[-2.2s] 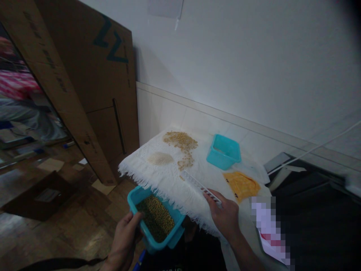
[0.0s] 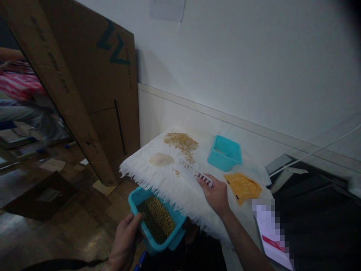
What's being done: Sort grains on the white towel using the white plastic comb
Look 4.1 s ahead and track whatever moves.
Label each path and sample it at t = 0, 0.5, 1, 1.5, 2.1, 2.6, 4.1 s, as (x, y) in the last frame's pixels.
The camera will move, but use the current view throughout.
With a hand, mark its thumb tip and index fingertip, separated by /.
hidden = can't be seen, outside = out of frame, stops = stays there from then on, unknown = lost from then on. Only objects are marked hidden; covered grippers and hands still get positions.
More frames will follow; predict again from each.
white plastic comb: (194, 175) (196, 177) (200, 182) (198, 186) (192, 187) (187, 195) (188, 171)
right hand: (199, 178)/(198, 177) (200, 181)/(199, 181) (203, 185)/(202, 185) (203, 189)/(201, 189) (197, 191)/(193, 189) (196, 197)/(191, 194) (194, 175)/(191, 174)

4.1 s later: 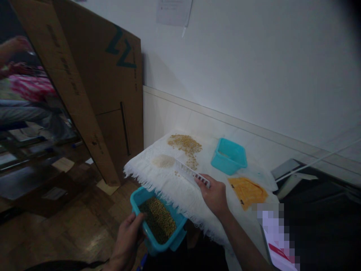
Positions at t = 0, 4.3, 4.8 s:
white plastic comb: (191, 174) (194, 181) (195, 184)
right hand: (197, 178)/(195, 177) (200, 184)/(198, 183) (202, 186)/(199, 186)

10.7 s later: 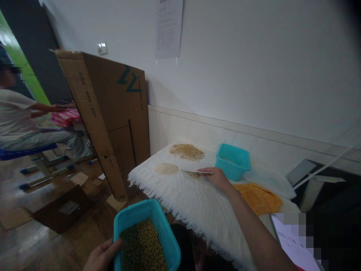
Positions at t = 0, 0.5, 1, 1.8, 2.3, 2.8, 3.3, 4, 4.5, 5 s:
white plastic comb: (196, 172) (205, 172) (202, 171) (208, 175) (202, 178) (193, 177) (205, 169) (203, 171) (210, 171) (216, 196)
right hand: (202, 174)/(197, 171) (211, 176)/(208, 173) (206, 180)/(205, 178) (206, 182)/(208, 172) (202, 180)/(201, 179) (197, 180)/(197, 181) (211, 172)/(212, 174) (207, 178)/(207, 182) (215, 175)/(216, 182) (221, 207)/(220, 212)

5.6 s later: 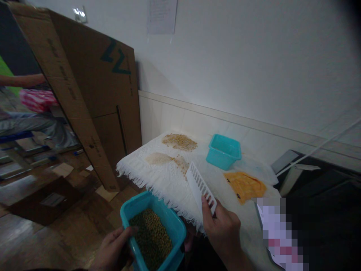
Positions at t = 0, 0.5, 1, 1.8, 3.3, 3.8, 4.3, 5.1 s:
white plastic comb: (200, 189) (201, 186) (199, 188) (188, 199) (190, 172) (190, 175) (187, 183) (194, 179)
teal tub of green and yellow beans: (152, 233) (152, 230) (150, 229) (151, 225) (151, 223) hidden hidden (154, 223)
left hand: (142, 225)/(133, 243) (140, 223)/(132, 239) (139, 220)/(131, 237) (141, 217)/(134, 233) (139, 215)/(133, 230) unknown
right hand: (207, 202)/(203, 200) (207, 197)/(205, 198) (207, 202)/(201, 199) (197, 203)/(187, 198) (199, 176)/(196, 176) (198, 179)/(194, 179) (195, 187)/(190, 186) (201, 187)/(197, 185)

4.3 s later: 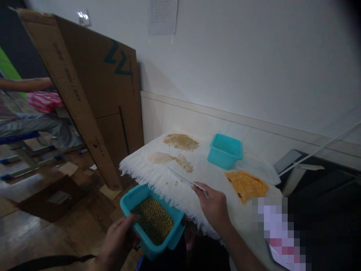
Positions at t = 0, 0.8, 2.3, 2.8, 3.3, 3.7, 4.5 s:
white plastic comb: (188, 182) (195, 178) (200, 183) (198, 181) (194, 185) (196, 196) (187, 196)
right hand: (196, 186)/(191, 185) (202, 185)/(198, 184) (206, 191)/(205, 188) (204, 188)/(202, 187) (202, 192)/(200, 190) (204, 204)/(199, 200) (195, 204)/(189, 200)

